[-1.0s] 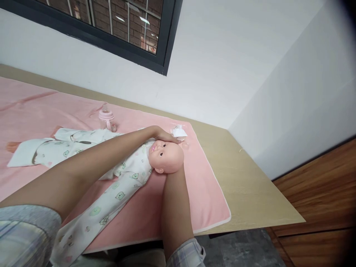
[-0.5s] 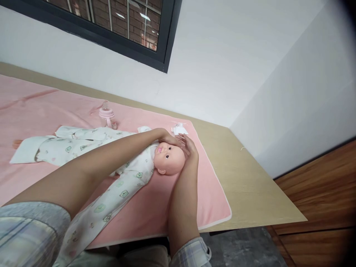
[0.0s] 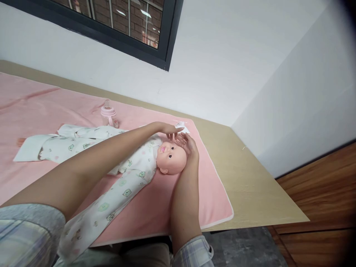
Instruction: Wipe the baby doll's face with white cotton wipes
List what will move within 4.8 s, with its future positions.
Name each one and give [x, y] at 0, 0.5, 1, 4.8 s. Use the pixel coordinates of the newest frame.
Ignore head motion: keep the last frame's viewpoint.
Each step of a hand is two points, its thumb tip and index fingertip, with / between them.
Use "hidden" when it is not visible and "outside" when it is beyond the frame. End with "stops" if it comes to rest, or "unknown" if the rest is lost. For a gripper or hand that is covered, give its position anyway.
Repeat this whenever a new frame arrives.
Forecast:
white cotton wipe: [182, 128] [181, 129] [177, 128] [157, 147]
left hand: [187, 131]/[177, 141] [180, 125]/[173, 134] [178, 128]/[170, 132] [159, 149]/[161, 150]
right hand: [184, 132]/[182, 134] [183, 132]/[181, 132] [186, 131]/[181, 130] [175, 135]/[174, 133]

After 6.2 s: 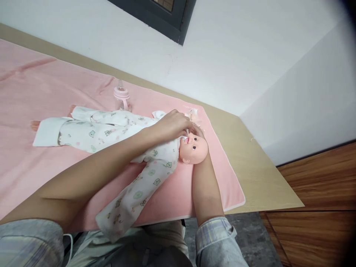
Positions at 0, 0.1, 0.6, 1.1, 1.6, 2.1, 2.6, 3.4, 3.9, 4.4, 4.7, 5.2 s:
white cotton wipe: [184, 136] [184, 136] [177, 129] [175, 134] [179, 137] [182, 142] [183, 139] [182, 135] [178, 143] [177, 141] [177, 140] [180, 136]
left hand: [184, 130]/[187, 135] [183, 130]/[187, 134] [186, 127]/[186, 125] [189, 134]/[184, 133] [189, 137]/[189, 138] [188, 141]/[190, 142] [188, 137]/[190, 139] [187, 132]/[188, 134] [184, 141]/[184, 141] [182, 138]/[183, 139] [182, 136]/[185, 135] [183, 134]/[187, 134]

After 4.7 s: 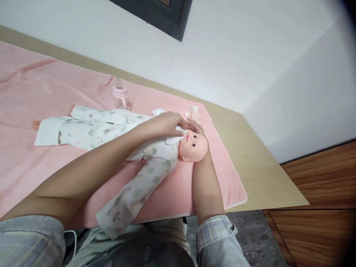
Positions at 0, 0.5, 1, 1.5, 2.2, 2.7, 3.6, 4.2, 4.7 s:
white cotton wipe: [176, 137] [179, 134] [181, 132] [182, 137] [182, 132] [178, 121] [173, 112] [202, 118] [194, 112]
left hand: [181, 133]/[184, 133] [182, 131]/[186, 132] [184, 130]/[188, 130] [184, 137]/[190, 140] [187, 129]/[190, 131] [172, 113]/[179, 118] [171, 108]/[175, 102] [156, 86]/[156, 82] [131, 71]/[131, 72]
right hand: [190, 122]/[186, 121] [191, 121]/[187, 119] [191, 122]/[188, 120] [190, 124]/[189, 120] [192, 122]/[188, 119] [201, 114]/[197, 113] [176, 119]/[171, 115] [205, 115]/[203, 113] [197, 113]/[197, 110]

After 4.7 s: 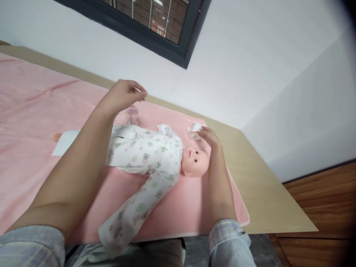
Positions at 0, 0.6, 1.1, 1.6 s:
pink baby bottle: [132, 114] [132, 114] [132, 111] [134, 103]
left hand: [146, 96]/[146, 96] [135, 107]/[127, 90] [139, 120]/[133, 107] [144, 110]/[136, 98]
right hand: [199, 130]/[199, 126] [210, 135]/[209, 133] [200, 144]/[208, 137] [199, 144]/[208, 138]

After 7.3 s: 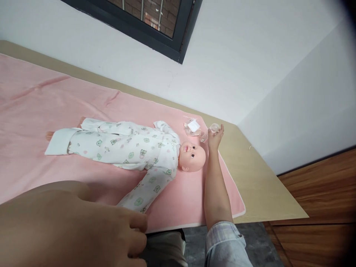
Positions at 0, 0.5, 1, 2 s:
clear bottle cap: [215, 129] [214, 131] [223, 123] [190, 106]
right hand: [210, 130]/[221, 125] [209, 133]/[220, 126] [215, 125]/[230, 118] [178, 113]/[201, 95]

